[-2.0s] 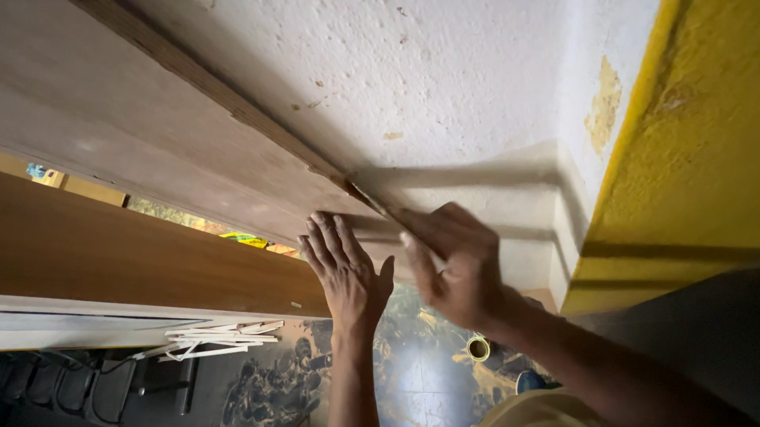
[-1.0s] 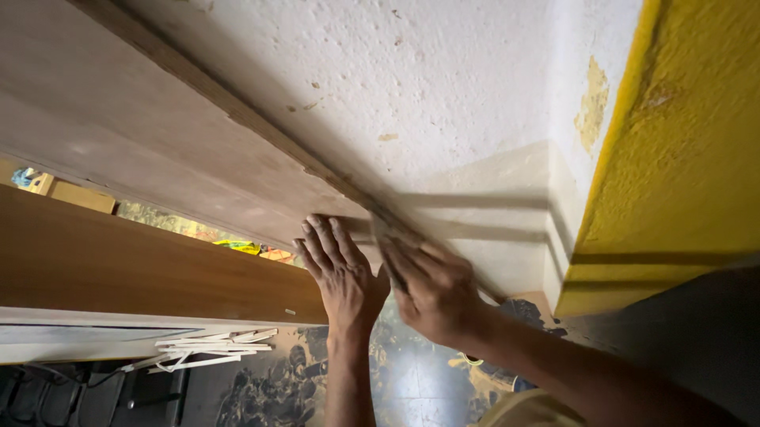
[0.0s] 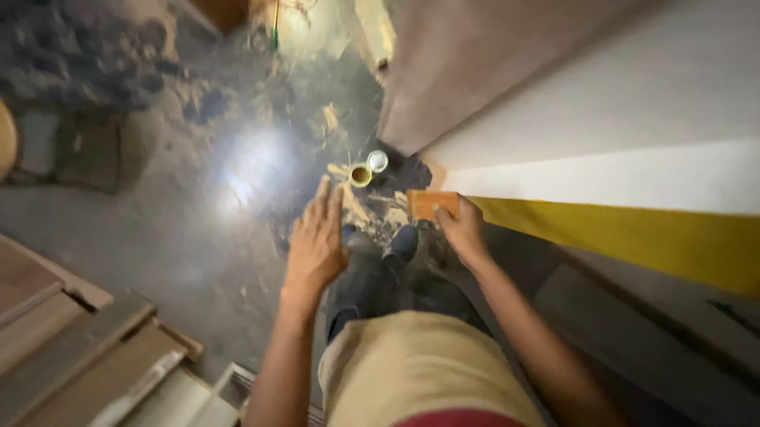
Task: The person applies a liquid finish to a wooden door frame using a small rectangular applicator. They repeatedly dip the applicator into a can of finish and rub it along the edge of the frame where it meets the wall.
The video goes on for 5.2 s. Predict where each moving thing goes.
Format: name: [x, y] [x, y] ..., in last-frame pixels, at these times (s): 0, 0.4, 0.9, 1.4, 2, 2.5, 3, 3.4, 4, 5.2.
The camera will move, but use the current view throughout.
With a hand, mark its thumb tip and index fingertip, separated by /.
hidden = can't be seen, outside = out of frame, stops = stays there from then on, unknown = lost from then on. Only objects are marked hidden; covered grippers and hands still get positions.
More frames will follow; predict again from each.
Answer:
orange rectangular laminate applicator: [432, 205] [419, 220] [411, 209] [421, 205] [427, 210] [446, 215] [527, 253] [755, 230] outside hidden
left hand: [346, 242]/[336, 188] [387, 306]/[386, 290] [413, 324]/[415, 317] [414, 324]/[415, 314] [416, 323]/[416, 312] [413, 321]/[415, 309] [396, 283]/[394, 264] [457, 175]/[464, 141] unknown
right hand: [438, 210]/[439, 207] [414, 220]/[418, 218] [414, 206]/[417, 204] [423, 205]/[426, 202] [435, 211]/[437, 209] [439, 219]/[438, 214] [529, 252]/[525, 249] [739, 245]/[752, 232] outside unknown

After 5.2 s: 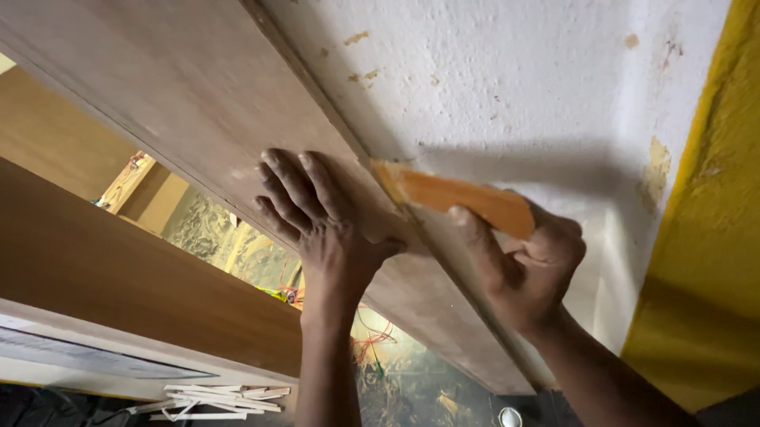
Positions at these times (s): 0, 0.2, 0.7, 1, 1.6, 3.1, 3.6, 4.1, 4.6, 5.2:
orange rectangular laminate applicator: [454, 198] [425, 172] [408, 161] [417, 150] [354, 150] [437, 187] [389, 172] [411, 165] [419, 166] [485, 223]
left hand: [411, 245]/[298, 160] [409, 245]/[296, 159] [413, 245]/[297, 161] [411, 248]/[296, 161] [385, 225]/[293, 158] [404, 248]/[284, 168] [401, 247]/[284, 167] [398, 249]/[284, 167] [405, 248]/[285, 169] [409, 255]/[287, 171]
right hand: [456, 206]/[458, 189] [440, 193]/[441, 178] [416, 178]/[414, 163] [418, 163]/[418, 147] [363, 145]/[357, 135] [453, 196]/[444, 181] [390, 181]/[382, 166] [417, 181]/[408, 167] [450, 175]/[436, 165] [491, 237]/[486, 221]

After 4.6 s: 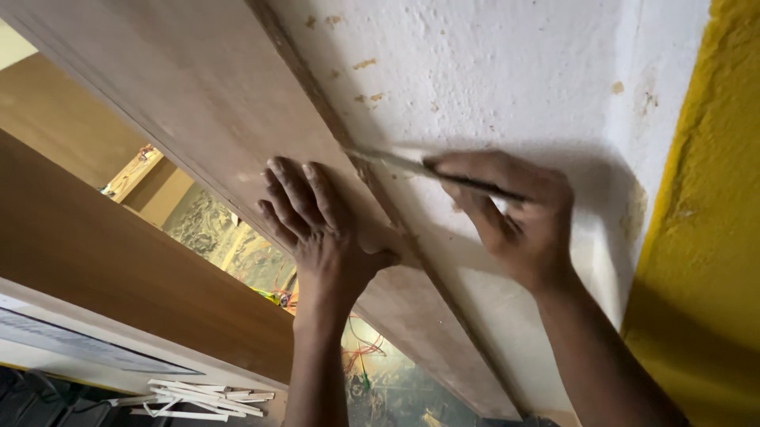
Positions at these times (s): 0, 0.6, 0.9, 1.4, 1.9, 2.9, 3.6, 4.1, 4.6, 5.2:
orange rectangular laminate applicator: [430, 173] [487, 232] [476, 236] [469, 254] [475, 259] [503, 285] [495, 313] [468, 145] [473, 288] [445, 307]
left hand: [409, 253]/[303, 168] [412, 260]/[304, 170] [414, 262]/[302, 173] [413, 263]/[302, 175] [410, 263]/[300, 176] [411, 267]/[302, 180] [410, 270]/[302, 182] [403, 256]/[305, 168] [414, 266]/[314, 175] [416, 262]/[313, 176]
right hand: [458, 184]/[445, 173] [492, 246]/[488, 231] [482, 249]/[478, 240] [469, 265]/[462, 252] [481, 268]/[476, 254] [493, 283]/[486, 276] [508, 320]/[500, 308] [492, 195]/[497, 170] [489, 303]/[486, 290] [467, 332]/[465, 316]

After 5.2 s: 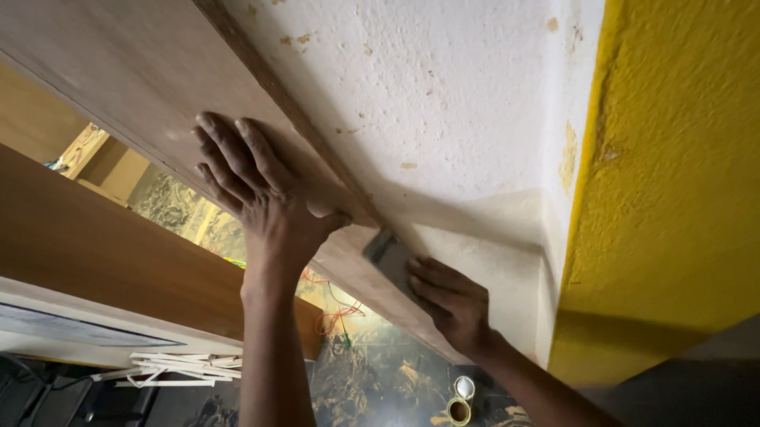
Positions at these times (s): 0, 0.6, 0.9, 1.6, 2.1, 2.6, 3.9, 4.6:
orange rectangular laminate applicator: [395, 261] [438, 265] [435, 250] outside [129, 4] outside outside outside
left hand: [362, 219]/[234, 131] [360, 223]/[238, 137] [354, 215]/[230, 135] [338, 206]/[235, 110] [328, 176]/[256, 104] [337, 206]/[234, 108] [339, 212]/[238, 115] [339, 213]/[242, 117]
right hand: [418, 283]/[414, 267] [455, 266]/[441, 261] [460, 259]/[454, 248] outside [148, 78]/[135, 42] outside outside outside

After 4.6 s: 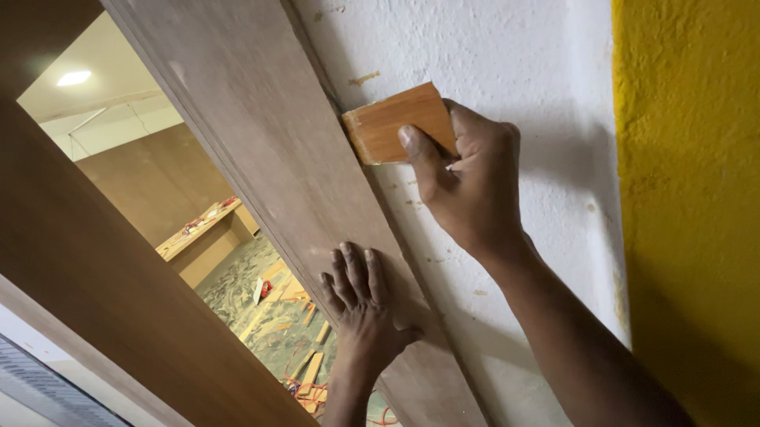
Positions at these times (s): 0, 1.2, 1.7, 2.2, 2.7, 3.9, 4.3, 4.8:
orange rectangular laminate applicator: [399, 126] [445, 243] [417, 186] [406, 194] [383, 122] outside outside outside
left hand: [422, 334]/[365, 249] [423, 332]/[361, 247] [420, 331]/[358, 245] [419, 329]/[358, 247] [419, 332]/[356, 250] outside outside outside
right hand: [406, 130]/[407, 136] [465, 248]/[451, 230] [424, 190]/[423, 184] [413, 204]/[412, 201] [424, 155]/[416, 134] outside outside outside

